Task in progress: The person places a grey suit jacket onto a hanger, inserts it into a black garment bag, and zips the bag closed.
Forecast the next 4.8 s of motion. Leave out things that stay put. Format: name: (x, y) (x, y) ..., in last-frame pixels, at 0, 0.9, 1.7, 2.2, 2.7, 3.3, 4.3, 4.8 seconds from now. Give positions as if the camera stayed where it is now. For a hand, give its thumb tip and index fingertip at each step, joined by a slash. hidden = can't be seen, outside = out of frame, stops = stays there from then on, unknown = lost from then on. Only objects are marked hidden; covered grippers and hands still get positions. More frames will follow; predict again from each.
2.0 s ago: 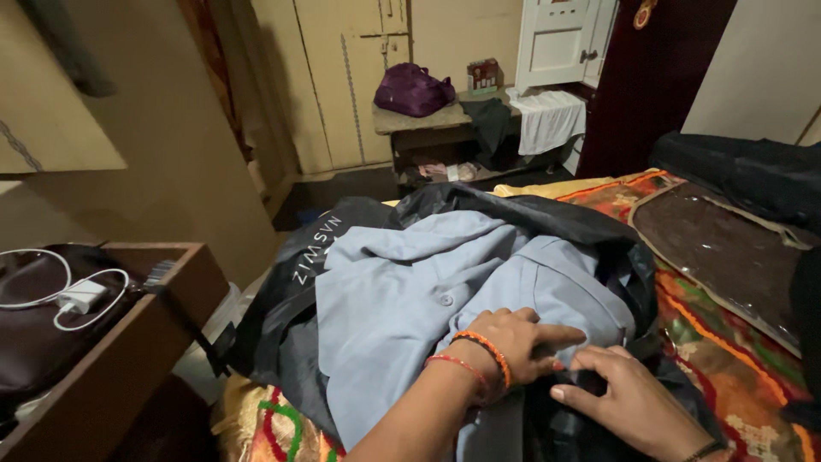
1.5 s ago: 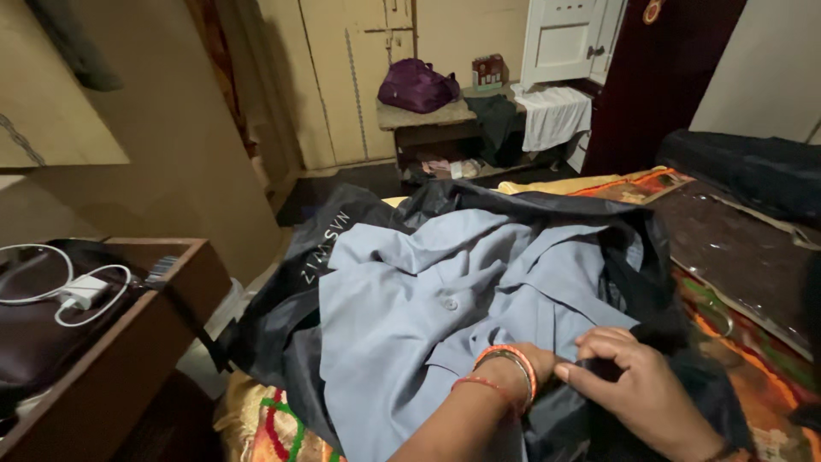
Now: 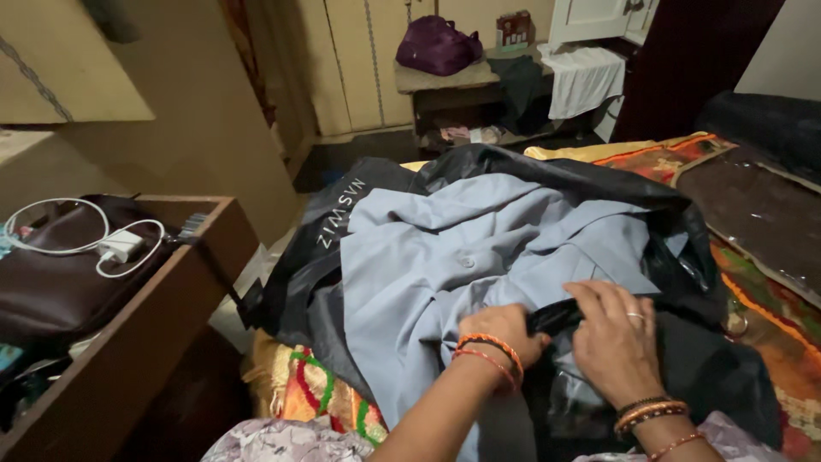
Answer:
grey suit jacket: (475, 269) (468, 247) (478, 239) (493, 241) (506, 239) (506, 243) (511, 248) (506, 239)
black garment bag: (545, 346) (555, 325) (455, 374) (466, 347) (464, 348) (470, 343) (459, 346) (428, 317)
left hand: (549, 343)/(521, 331) (440, 306)/(443, 278) (428, 274)/(429, 256) (424, 314)/(412, 297) (459, 290)/(455, 272) (457, 296)/(459, 284) (399, 287)/(402, 269) (385, 245)/(388, 238)
right hand: (585, 325)/(571, 286) (468, 360)/(469, 262) (423, 342)/(445, 230) (528, 263)/(560, 254) (496, 292)/(525, 240) (519, 295)/(537, 289) (525, 278)/(558, 264) (438, 313)/(431, 309)

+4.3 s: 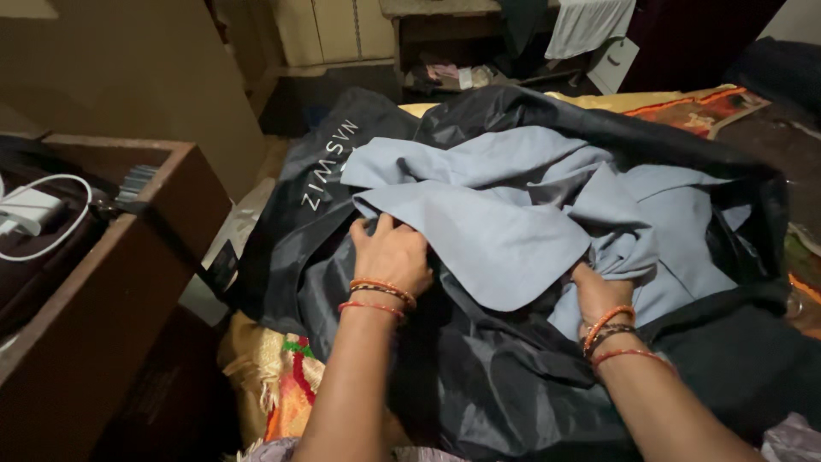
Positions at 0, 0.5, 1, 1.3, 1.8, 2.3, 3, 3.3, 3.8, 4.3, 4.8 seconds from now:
grey suit jacket: (545, 218) (547, 209) (541, 200) (538, 195) (533, 190) (521, 197) (556, 202) (571, 191) stops
black garment bag: (494, 340) (486, 326) (466, 316) (463, 309) (440, 269) (428, 267) (404, 239) (404, 219) (436, 258) (487, 275) (573, 271)
left hand: (419, 268)/(420, 244) (422, 225)/(428, 217) (412, 224)/(415, 211) (402, 213)/(410, 206) (373, 219)/(375, 201) (363, 233)/(361, 218) (351, 190)/(350, 171) (360, 184)/(358, 166) (367, 200)/(344, 149) (447, 247)/(451, 198) (530, 275)/(554, 213)
right hand: (569, 257)/(602, 240) (460, 295)/(450, 288) (447, 260)/(443, 252) (451, 269)/(447, 265) (420, 160)/(429, 139) (404, 203)/(402, 190) (382, 234)/(392, 237) (369, 167)/(379, 167) (405, 204)/(401, 217) (519, 292)/(524, 271) (659, 209)/(662, 200)

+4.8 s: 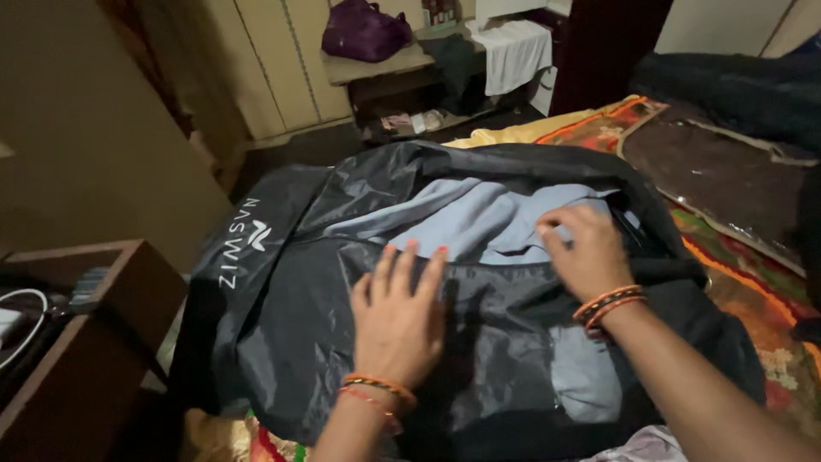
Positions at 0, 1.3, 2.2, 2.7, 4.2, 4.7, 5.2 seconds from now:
grey suit jacket: (481, 221) (468, 234) (437, 213) (464, 138) hidden hidden hidden
black garment bag: (475, 295) (429, 312) (598, 190) (623, 4) outside hidden hidden
black hanger with metal hook: hidden (653, 285) outside outside hidden hidden hidden
left hand: (436, 306)/(440, 250) (665, 303)/(635, 278) (613, 144)/(596, 111) unknown
right hand: (537, 228)/(541, 219) (687, 272)/(690, 271) outside unknown

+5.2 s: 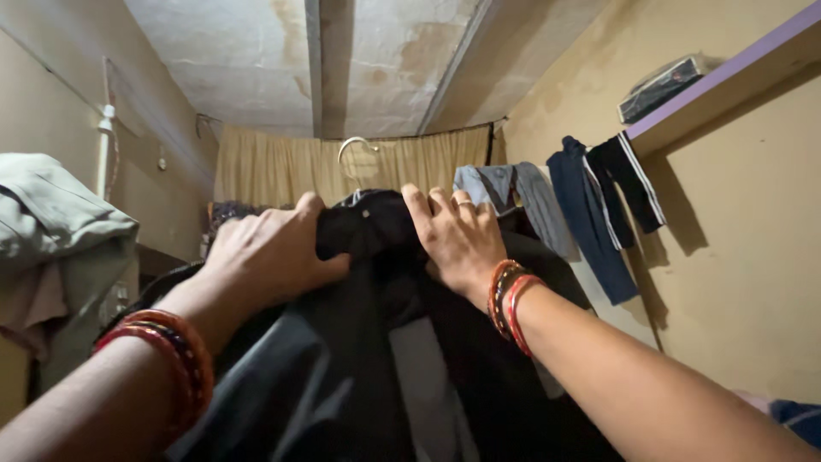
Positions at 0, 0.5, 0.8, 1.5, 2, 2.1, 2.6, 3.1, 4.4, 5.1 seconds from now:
grey suit jacket: (426, 385) (404, 388) (366, 351) outside outside outside outside stops
black garment bag: (366, 346) (446, 335) (420, 298) (418, 419) outside outside outside stops
black hanger with metal hook: (364, 199) (350, 168) (331, 103) (371, 263) (405, 393) (412, 405) hidden hidden hidden hidden
left hand: (350, 266)/(308, 218) (317, 261)/(300, 188) (286, 174)/(277, 107) (330, 302)/(345, 267) (378, 432)/(395, 400) (386, 442)/(401, 413) outside/(409, 433) outside/(380, 445) outside outside
right hand: (439, 230)/(414, 186) (429, 194)/(400, 154) (407, 124)/(382, 87) (413, 305)/(402, 262) (436, 440)/(428, 395) (441, 455)/(434, 408) outside/(432, 438) outside/(392, 444) outside outside

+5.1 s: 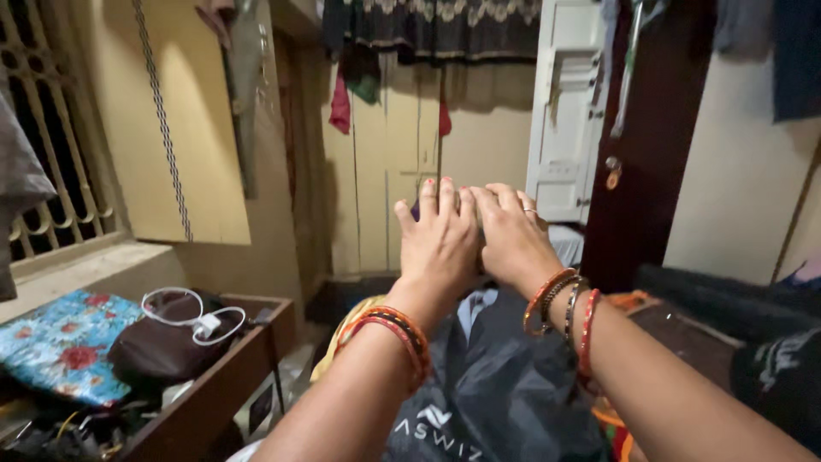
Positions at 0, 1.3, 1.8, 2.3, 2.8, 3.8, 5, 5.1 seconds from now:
black garment bag: (494, 379) (494, 379) (493, 420) (492, 421) (493, 421) (499, 426) stops
left hand: (474, 251)/(461, 188) (451, 423)/(448, 387) (447, 447)/(460, 395) (440, 436)/(445, 410) (436, 461)/(444, 437) (455, 427)/(452, 441) outside outside
right hand: (489, 237)/(473, 193) (470, 434)/(472, 406) (480, 449)/(472, 424) (478, 457)/(468, 439) (458, 413)/(460, 398) (470, 432)/(471, 430) (440, 418)/(452, 430) (448, 415)/(456, 431)

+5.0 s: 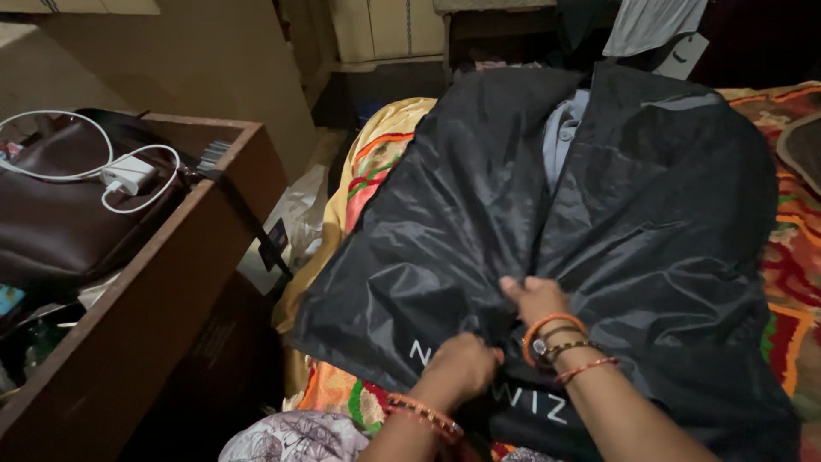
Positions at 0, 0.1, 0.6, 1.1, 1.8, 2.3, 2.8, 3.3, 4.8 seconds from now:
left hand: (504, 357)/(489, 362) (504, 373)/(487, 374) (521, 329)/(521, 298) (502, 340)/(498, 322) (507, 339)/(499, 332) (511, 342)/(498, 330) (514, 345)/(499, 334) (512, 343)/(500, 333) (529, 325)/(515, 304)
right hand: (504, 278)/(517, 290) (514, 275)/(523, 291) (527, 326)/(525, 316) (521, 328)/(523, 324) (524, 330)/(525, 325) (530, 301)/(528, 296) (534, 319)/(536, 316) (534, 300)/(535, 298) (599, 294)/(601, 271)

